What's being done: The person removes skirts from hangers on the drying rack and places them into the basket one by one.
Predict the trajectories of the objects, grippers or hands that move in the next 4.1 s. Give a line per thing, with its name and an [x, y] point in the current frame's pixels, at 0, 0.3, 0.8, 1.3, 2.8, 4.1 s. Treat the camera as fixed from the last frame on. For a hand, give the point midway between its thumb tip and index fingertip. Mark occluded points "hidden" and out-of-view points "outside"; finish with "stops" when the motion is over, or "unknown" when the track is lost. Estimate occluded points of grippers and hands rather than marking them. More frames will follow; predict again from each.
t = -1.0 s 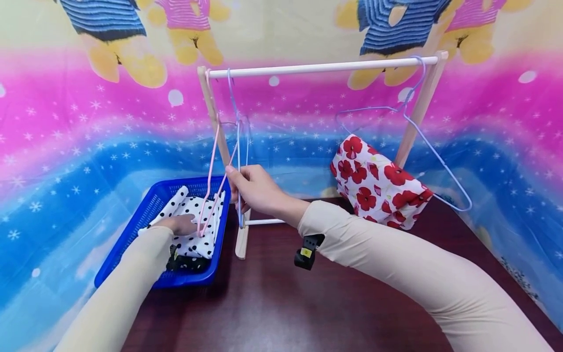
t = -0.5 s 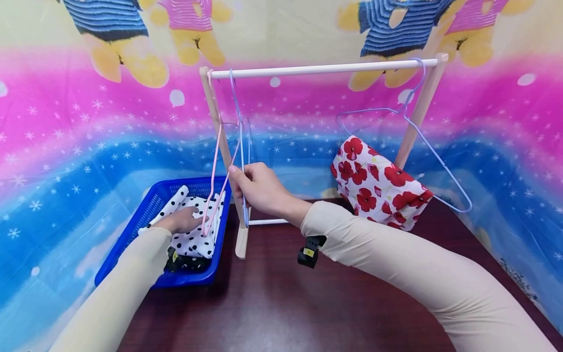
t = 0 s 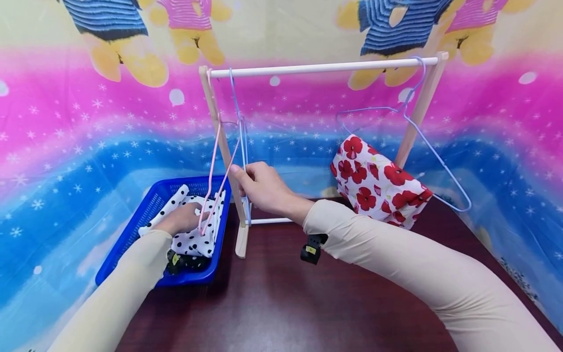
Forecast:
left hand: [207, 212] [211, 211] [216, 209] [221, 209] [247, 219] [277, 231]
right hand: [238, 180] [243, 180] [255, 176] [268, 176] [300, 202] [337, 196]

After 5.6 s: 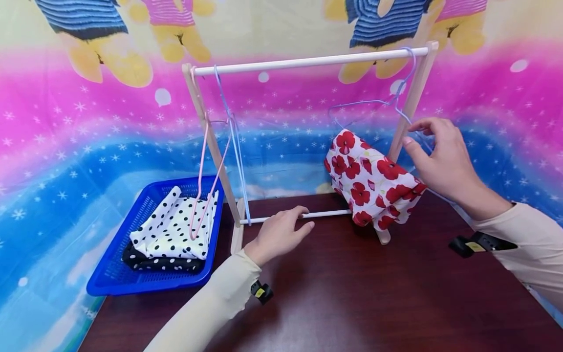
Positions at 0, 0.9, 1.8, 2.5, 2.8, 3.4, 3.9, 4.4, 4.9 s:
red floral skirt: [370, 180] [371, 180] [366, 179] [365, 180] [362, 180] [351, 186] [350, 185] [344, 187] [341, 189]
blue wire hanger: [393, 134] [393, 135] [389, 133] [387, 134] [384, 134] [372, 138] [370, 138] [362, 138] [357, 139]
left hand: [315, 219] [328, 213] [330, 210] [331, 209] [332, 208] [332, 209] [331, 211] [326, 213] [323, 214]
right hand: [413, 133] [418, 135] [417, 141] [415, 139] [411, 139] [402, 141] [399, 143] [394, 144] [388, 144]

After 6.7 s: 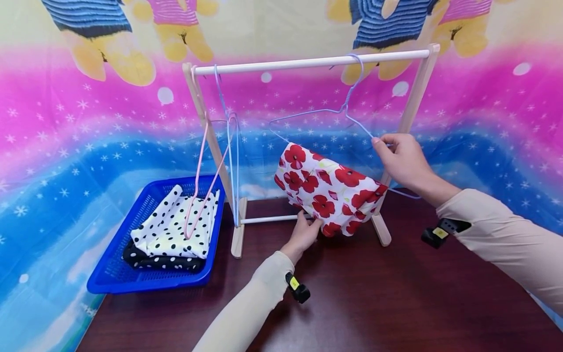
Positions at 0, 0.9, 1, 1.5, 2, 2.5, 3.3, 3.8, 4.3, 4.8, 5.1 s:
red floral skirt: [328, 190] [324, 190] [324, 190] [322, 193] [322, 193] [320, 194] [318, 195] [318, 196] [320, 199] [318, 202] [318, 203]
blue wire hanger: [343, 141] [340, 139] [340, 139] [340, 140] [337, 139] [335, 140] [334, 139] stops
left hand: [317, 214] [327, 213] [327, 213] [317, 208] [319, 210] [318, 212] [308, 207] [307, 203] [312, 211] [310, 214] [309, 216]

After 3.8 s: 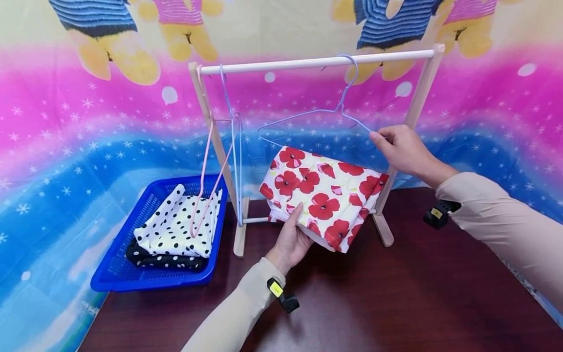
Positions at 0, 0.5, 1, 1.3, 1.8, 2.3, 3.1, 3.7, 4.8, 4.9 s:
red floral skirt: [322, 196] [324, 198] [322, 201] [321, 203] [321, 207] [320, 213] [317, 219] [317, 221] [314, 225] [314, 224]
left hand: [310, 203] [315, 210] [314, 214] [313, 216] [310, 221] [307, 230] [301, 238] [300, 246] [293, 253] [294, 254]

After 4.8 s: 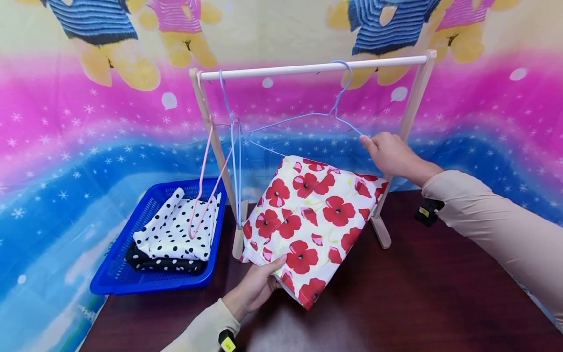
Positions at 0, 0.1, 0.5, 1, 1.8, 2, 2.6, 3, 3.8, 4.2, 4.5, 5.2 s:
red floral skirt: [311, 227] [311, 227] [310, 227] [308, 228] [306, 227] [307, 225] [307, 223] [307, 224] [301, 256] [297, 254] [295, 254] [292, 253]
left hand: [291, 255] [291, 256] [291, 258] [286, 257] [282, 257] [281, 257] [282, 258] [283, 264] [274, 257] [266, 248] [264, 245] [259, 240]

